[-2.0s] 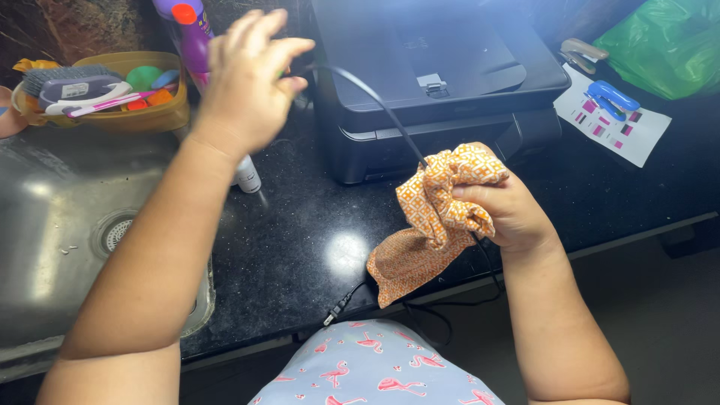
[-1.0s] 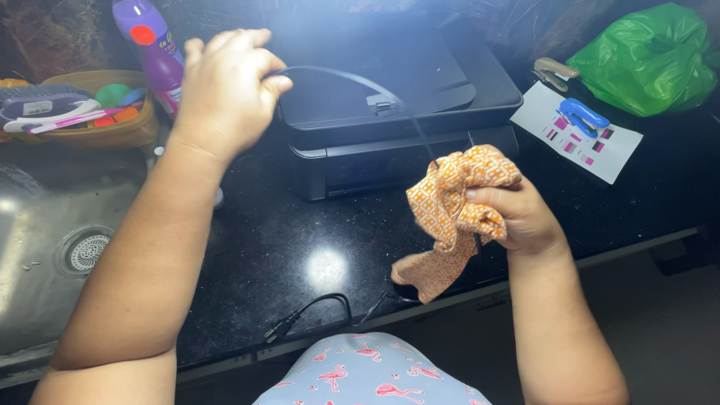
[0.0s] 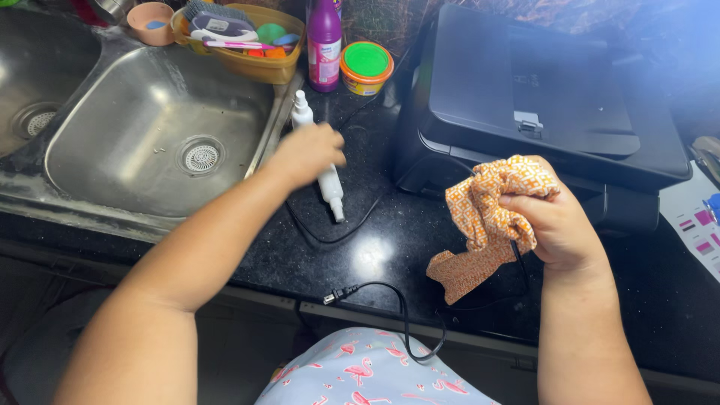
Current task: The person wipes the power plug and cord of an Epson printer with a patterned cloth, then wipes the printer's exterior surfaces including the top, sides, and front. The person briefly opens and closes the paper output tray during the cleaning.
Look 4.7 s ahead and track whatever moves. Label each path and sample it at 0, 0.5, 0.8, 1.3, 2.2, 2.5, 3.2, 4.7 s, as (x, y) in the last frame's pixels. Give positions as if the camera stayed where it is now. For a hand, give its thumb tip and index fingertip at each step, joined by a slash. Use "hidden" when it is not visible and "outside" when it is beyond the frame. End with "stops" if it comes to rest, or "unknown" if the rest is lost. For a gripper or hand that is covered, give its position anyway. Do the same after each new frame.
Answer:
orange and white patterned cloth: (486, 214) (484, 209) (483, 213) (483, 207) (492, 210) (510, 210) (567, 218) (525, 199)
black power cord with plug: (396, 292) (388, 280) (385, 272) (389, 269) (439, 129) (473, 150) (482, 108) (504, 161)
small white spray bottle: (330, 183) (355, 112) (341, 90) (334, 81) (346, 87) (352, 89) stops
left hand: (330, 162)/(336, 165) (358, 130)/(352, 102) (349, 103)/(331, 83) (360, 83)/(311, 62) (385, 69)/(377, 72) (443, 130)/(463, 97) (395, 32)/(383, 46) (507, 163)/(499, 148)
right hand: (504, 199)/(501, 166) (499, 198)/(498, 167) (498, 201)/(494, 174) (501, 201)/(499, 172) (508, 202)/(505, 170) (527, 196)/(523, 165) (603, 213)/(589, 175) (544, 191)/(535, 161)

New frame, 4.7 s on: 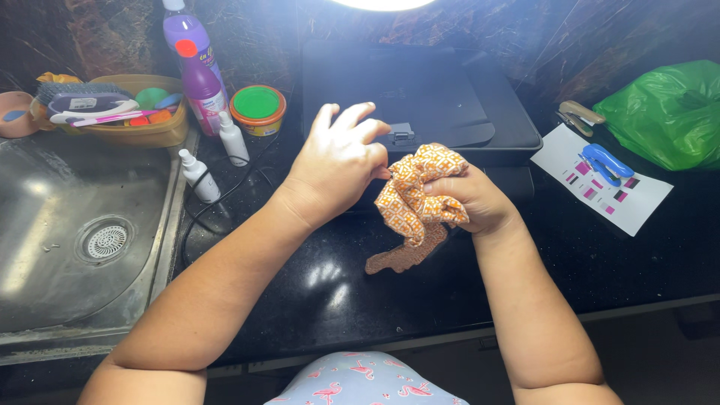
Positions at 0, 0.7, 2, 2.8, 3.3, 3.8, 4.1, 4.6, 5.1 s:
orange and white patterned cloth: (414, 200) (431, 215) (417, 222) (406, 198) (399, 182) (403, 178) (400, 177) (409, 188) (414, 207)
black power cord with plug: (385, 172) (378, 181) (415, 187) (390, 169) (375, 204) (376, 163) (379, 164) (394, 175) (414, 183)
left hand: (386, 174)/(375, 163) (344, 171)/(347, 148) (380, 217)/(381, 210) (361, 216)/(363, 213) (360, 220)/(362, 212) (367, 184)/(367, 189) (373, 184)/(363, 190) (381, 201)/(380, 207) (395, 217)/(402, 226)
right hand: (426, 190)/(413, 164) (440, 203)/(422, 178) (459, 210)/(429, 186) (438, 177)/(411, 161) (407, 179)/(420, 147) (400, 181)/(412, 148) (416, 167)/(399, 150) (419, 180)/(410, 157) (413, 216)/(406, 188)

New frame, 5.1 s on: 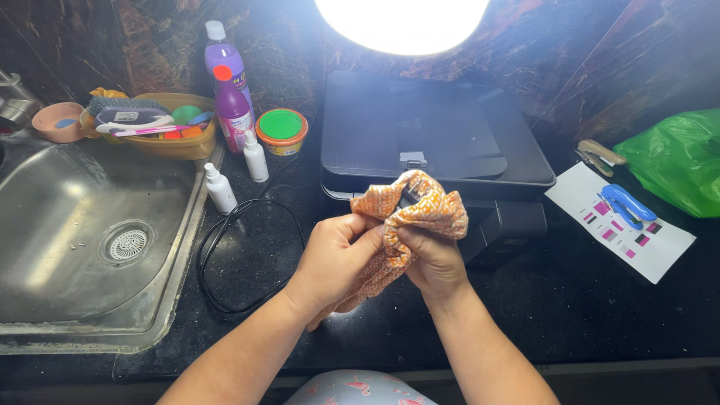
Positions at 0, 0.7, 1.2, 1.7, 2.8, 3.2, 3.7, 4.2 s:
orange and white patterned cloth: (405, 222) (428, 234) (432, 228) (427, 210) (451, 221) (453, 219) (471, 232) (475, 241)
black power cord with plug: (406, 199) (414, 197) (439, 196) (429, 179) (430, 210) (425, 222) (424, 212) (438, 215)
left hand: (385, 229)/(393, 239) (403, 227)/(394, 232) (415, 239)/(411, 238) (416, 227)/(407, 232) (414, 226)/(407, 225) (424, 230)/(415, 228) (407, 220)/(411, 224) (428, 232)/(419, 228)
right hand: (403, 230)/(399, 203) (468, 216)/(438, 199) (440, 224)/(448, 193) (443, 195)/(430, 184) (484, 209)/(452, 189) (462, 203)/(460, 188) (495, 206)/(491, 187) (451, 242)/(498, 217)

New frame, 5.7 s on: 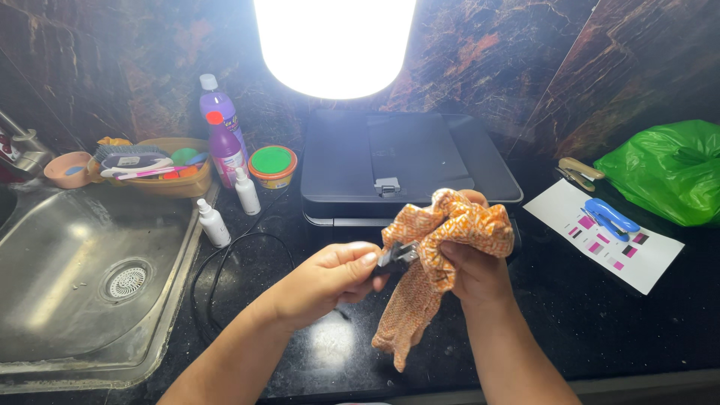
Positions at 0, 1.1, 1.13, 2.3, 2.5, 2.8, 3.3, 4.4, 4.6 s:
orange and white patterned cloth: (436, 247) (436, 256) (435, 259) (415, 268) (414, 270) (398, 277) (407, 273) (413, 284) (404, 294)
black power cord with plug: (391, 258) (388, 240) (388, 242) (377, 235) (378, 238) (371, 234) (379, 235) (384, 241) (389, 239)
left hand: (376, 258)/(381, 282) (372, 244)/(380, 259) (374, 245)/(384, 261) (373, 245)/(366, 243) (371, 248)/(366, 246) (363, 241)/(357, 238) (373, 244)/(370, 239) (367, 248)/(383, 266) (368, 249)/(383, 262)
right hand: (442, 241)/(451, 197) (415, 264)/(446, 231) (415, 265)/(446, 230) (379, 279)/(431, 240) (383, 271)/(431, 239) (378, 269)/(421, 246) (381, 272)/(426, 253) (378, 290)/(430, 271) (380, 299)/(423, 282)

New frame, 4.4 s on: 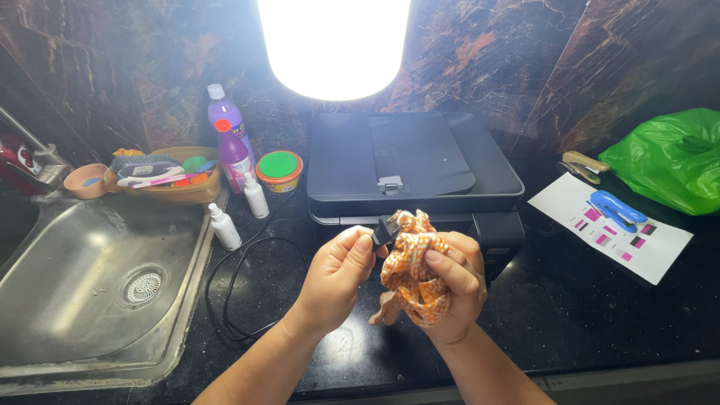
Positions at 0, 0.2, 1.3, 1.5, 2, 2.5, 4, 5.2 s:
orange and white patterned cloth: (414, 270) (406, 279) (433, 244) (428, 247) (435, 273) (435, 297) (425, 271) (419, 286)
black power cord with plug: (385, 231) (390, 228) (390, 247) (385, 235) (385, 236) (390, 247) (384, 242) (392, 238)
left hand: (369, 239)/(386, 256) (370, 240)/(386, 252) (372, 245)/(392, 260) (382, 252)/(372, 234) (383, 251)/(381, 235) (392, 261)/(389, 243) (374, 246)/(389, 255) (385, 252)/(384, 242)
right hand: (380, 278)/(429, 256) (382, 286)/(423, 266) (421, 241)/(435, 204) (419, 237)/(436, 202) (407, 277)/(443, 241) (397, 319)/(448, 271) (427, 262)/(445, 223) (403, 304)/(437, 264)

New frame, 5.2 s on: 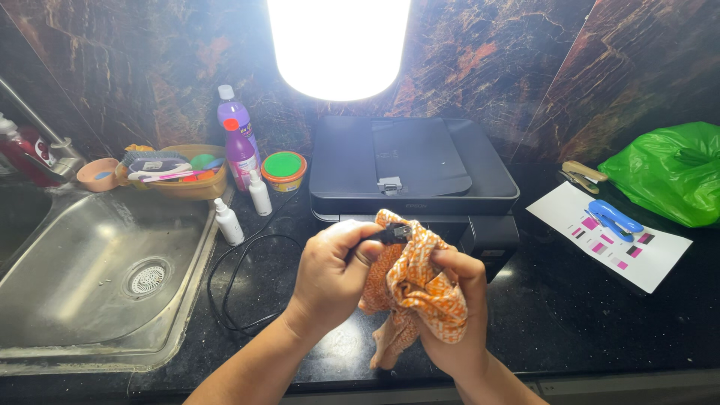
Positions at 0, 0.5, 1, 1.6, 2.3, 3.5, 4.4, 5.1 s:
orange and white patterned cloth: (416, 281) (445, 271) (426, 296) (410, 288) (405, 284) (398, 266) (390, 258) (405, 257)
black power cord with plug: (393, 234) (389, 234) (391, 249) (382, 237) (381, 232) (374, 211) (376, 205) (379, 213)
left hand: (385, 246)/(384, 238) (388, 250)/(385, 235) (392, 261)/(389, 246) (383, 254)/(373, 231) (377, 252)/(369, 230) (376, 233)/(361, 216) (371, 225)/(376, 220) (360, 219)/(380, 242)
right hand: (400, 298)/(435, 259) (433, 271)/(471, 243) (424, 294)/(450, 257) (378, 307)/(415, 264) (383, 303)/(406, 264) (380, 285)/(407, 248) (371, 267)/(399, 231) (389, 257)/(411, 225)

